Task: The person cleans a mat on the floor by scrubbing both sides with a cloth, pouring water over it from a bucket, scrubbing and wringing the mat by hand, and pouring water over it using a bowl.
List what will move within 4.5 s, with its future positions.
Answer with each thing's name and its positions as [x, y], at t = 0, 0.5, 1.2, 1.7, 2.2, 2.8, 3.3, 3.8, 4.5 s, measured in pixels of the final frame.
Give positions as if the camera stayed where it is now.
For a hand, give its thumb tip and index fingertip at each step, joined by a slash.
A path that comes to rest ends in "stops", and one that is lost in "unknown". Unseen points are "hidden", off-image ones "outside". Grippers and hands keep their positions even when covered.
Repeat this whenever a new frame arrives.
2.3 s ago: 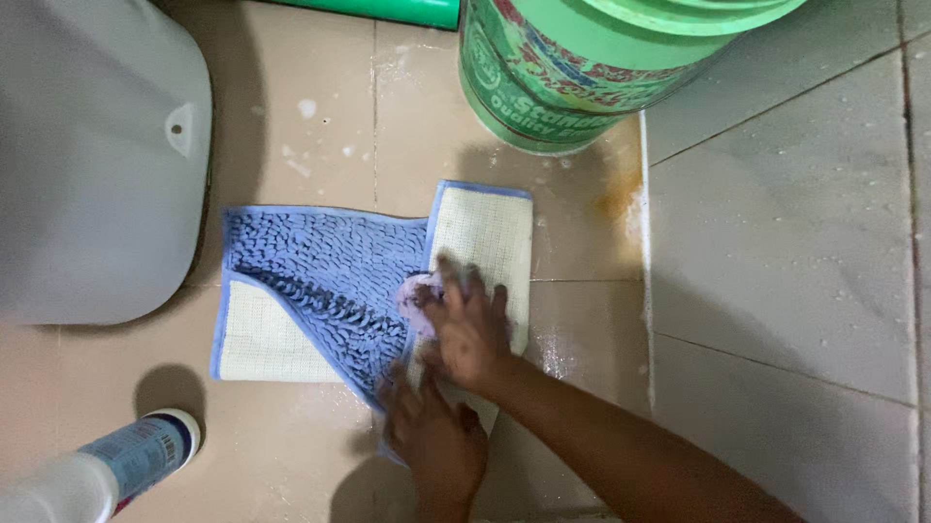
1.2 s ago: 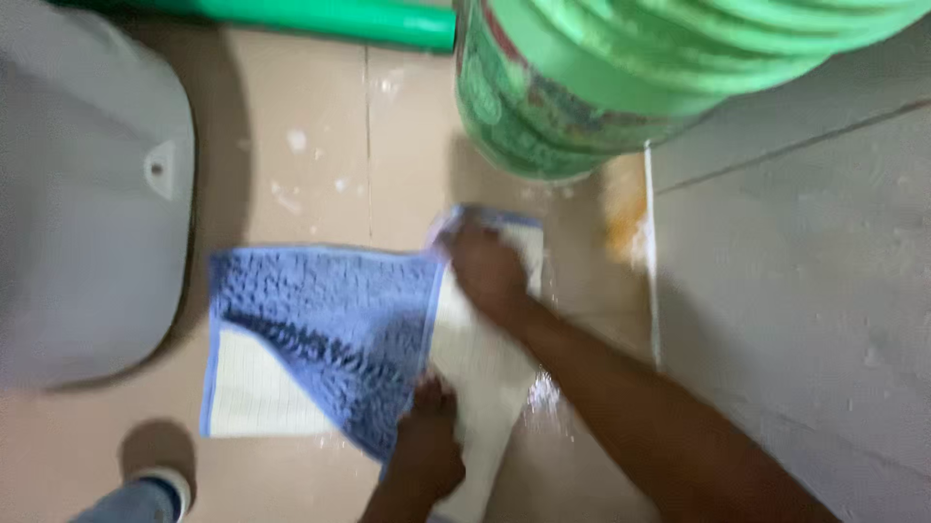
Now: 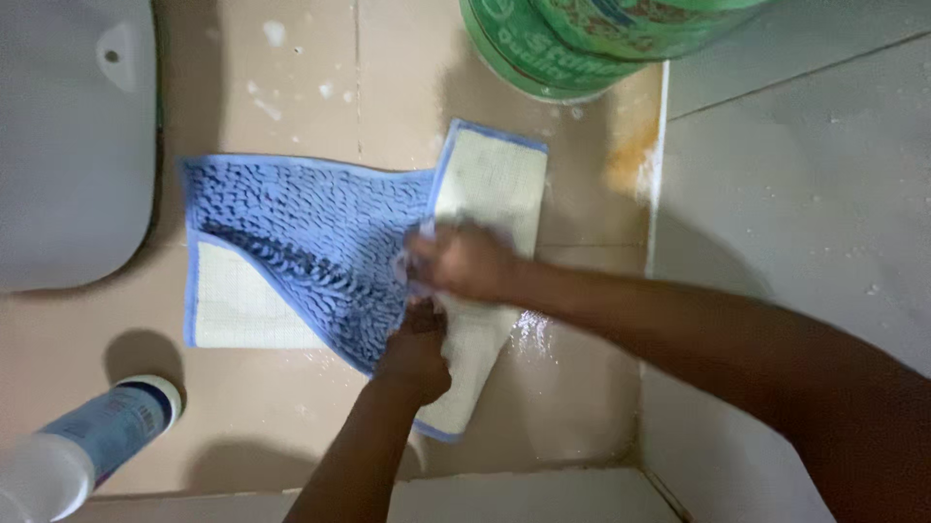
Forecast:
blue shaggy mat: [375, 261] [377, 265] [378, 277] [378, 275] [379, 271] [384, 268] [384, 272] [381, 269] [386, 278]
purple cloth: [413, 261] [415, 269] [453, 152] [447, 156] [454, 149] [450, 165] [491, 213] [462, 237] [465, 273]
right hand: [407, 252]/[411, 232] [406, 277]/[407, 258] [451, 168]/[460, 145] [441, 180]/[444, 173] [449, 168]/[465, 147] [467, 211]/[456, 163] [491, 248]/[487, 196] [470, 254]/[448, 230] [485, 286]/[466, 252]

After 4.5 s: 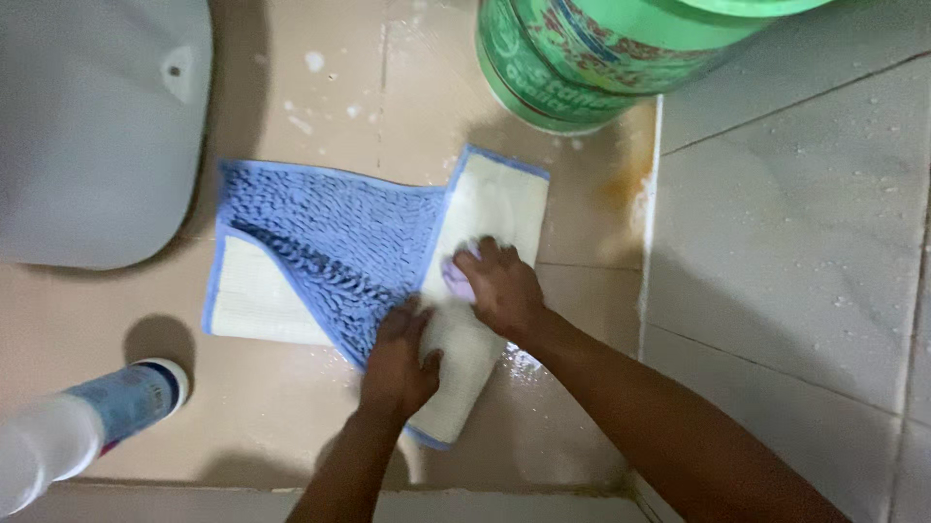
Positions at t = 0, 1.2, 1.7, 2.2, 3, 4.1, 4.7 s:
blue shaggy mat: [386, 276] [392, 272] [378, 273] [387, 286] [410, 289] [436, 301] [403, 365]
purple cloth: [460, 276] [377, 356] [482, 201] [450, 231] [547, 340] [553, 310] [473, 299]
left hand: [434, 354]/[425, 310] [391, 406]/[401, 402] [385, 423]/[395, 448] [403, 426]/[411, 417] [499, 375]/[491, 353] [421, 426]/[401, 414] [428, 367]/[409, 214]
right hand: [477, 290]/[462, 257] [393, 371]/[370, 363] [498, 227]/[475, 191] [451, 251]/[432, 234] [523, 328]/[515, 283] [528, 296]/[537, 254] [456, 256]/[499, 218]

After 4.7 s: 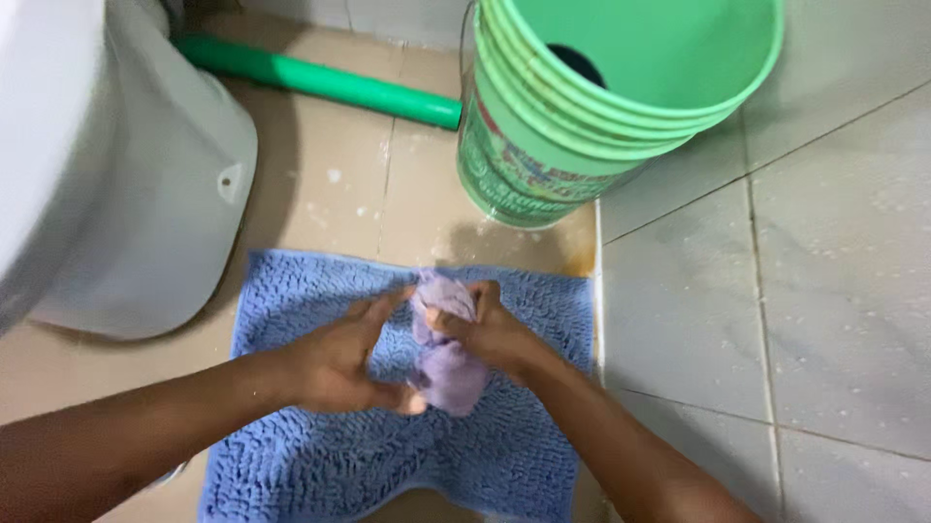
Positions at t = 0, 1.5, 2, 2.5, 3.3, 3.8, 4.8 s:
purple cloth: [447, 346] [170, 501] outside outside outside stops
green plastic bucket: [596, 94] [624, 78] [596, 103] [603, 91] [621, 60] [646, 57] [657, 129]
black plastic bowl: [576, 65] [576, 65] [576, 65] [576, 65] [576, 65] [576, 65] [538, 211]
left hand: [413, 402]/[399, 287] [216, 500]/[250, 397] outside outside [148, 515]/[150, 502] [539, 49]/[398, 73] [453, 230]/[417, 141]
right hand: [434, 317]/[468, 293] [656, 163]/[659, 133] [631, 173]/[654, 132] unknown

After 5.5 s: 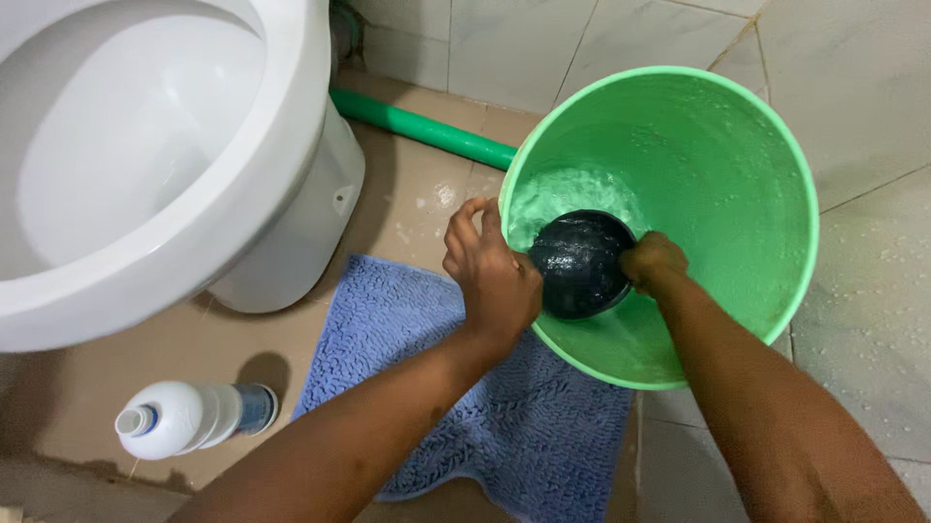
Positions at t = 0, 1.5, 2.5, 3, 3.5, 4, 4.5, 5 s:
blue shaggy mat: [473, 400] [473, 400] [430, 381] [424, 377] [424, 377] [421, 367] [435, 376] [447, 376]
green plastic bucket: [655, 225] [615, 139] stops
black plastic bowl: [582, 264] [608, 244] [499, 365] [504, 382] [505, 389] [492, 381] [505, 344] [519, 404]
white bottle with blue label: [192, 415] [192, 415] [192, 415] [202, 395] [126, 422] [110, 436] stops
left hand: [511, 259]/[497, 199] [470, 324]/[455, 333] [418, 375]/[402, 377] [292, 366]/[223, 426] [186, 386]/[131, 451] [338, 384]/[306, 404] [405, 373]/[383, 366] [358, 383]/[344, 374]
right hand: [630, 257]/[636, 256] [681, 275]/[667, 268] [548, 359]/[558, 358] [551, 376]/[562, 378] [551, 382]/[563, 382] [531, 373]/[541, 364] [539, 345]/[550, 337] [546, 385]/[568, 378]

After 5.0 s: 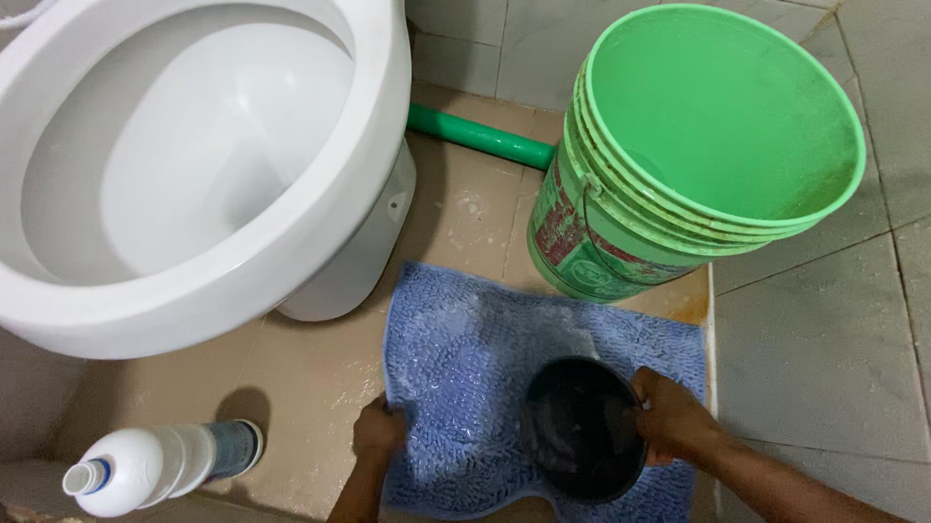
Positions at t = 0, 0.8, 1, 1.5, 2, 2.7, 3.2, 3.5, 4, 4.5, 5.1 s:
blue shaggy mat: [509, 400] [557, 426] [561, 407] [558, 386] [550, 376] [545, 383] [563, 385] [578, 388] [558, 381] [531, 360] [524, 353]
black plastic bowl: [585, 429] [509, 314] [535, 271] [668, 102] [667, 141] [659, 175] stops
left hand: [407, 403]/[391, 393] [456, 352]/[485, 349] [455, 353]/[485, 350] [424, 347]/[426, 348] [472, 366]/[440, 332] [416, 380]/[404, 369] [432, 379]/[452, 347] [464, 373]/[482, 373] [481, 366]/[497, 361] [529, 356]/[504, 310] [501, 354]/[493, 324]
right hand: [616, 409]/[639, 402] [565, 352]/[568, 318] [598, 297]/[602, 271] [753, 135]/[763, 127] [717, 146]/[740, 133] [577, 427]/[570, 372] [579, 485]/[600, 399] [595, 450]/[586, 411] [576, 366]/[556, 355] [524, 367]/[551, 335] [519, 385]/[529, 347]

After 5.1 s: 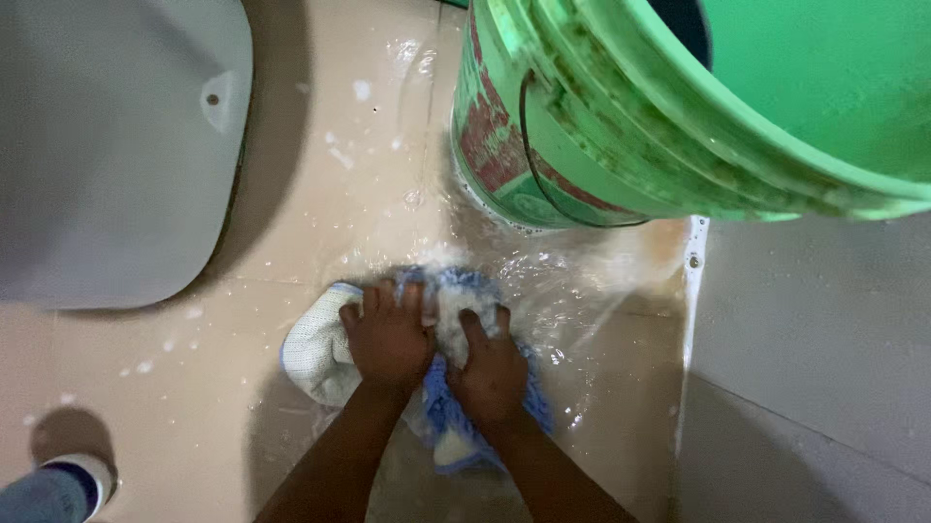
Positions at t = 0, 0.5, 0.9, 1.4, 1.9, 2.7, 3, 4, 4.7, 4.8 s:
blue shaggy mat: [433, 363] [438, 354] [459, 302] [460, 358] [454, 337] [457, 341] [446, 341] [455, 396] [457, 390] [464, 393]
left hand: [427, 321]/[414, 282] [433, 280]/[411, 266] [427, 253]/[397, 219] [441, 369]/[435, 333] [458, 312]/[447, 304] [463, 287]/[409, 260] [422, 254]/[350, 264] [463, 332]/[438, 348] [415, 302]/[372, 289] [419, 302]/[381, 293]
right hand: [452, 360]/[466, 309] [452, 299]/[463, 283] [491, 301]/[530, 260] [469, 387]/[482, 346] [471, 325]/[482, 292] [494, 303]/[531, 292] [478, 298]/[548, 290] [465, 407]/[467, 355] [538, 341]/[559, 338] [559, 342]/[561, 351]

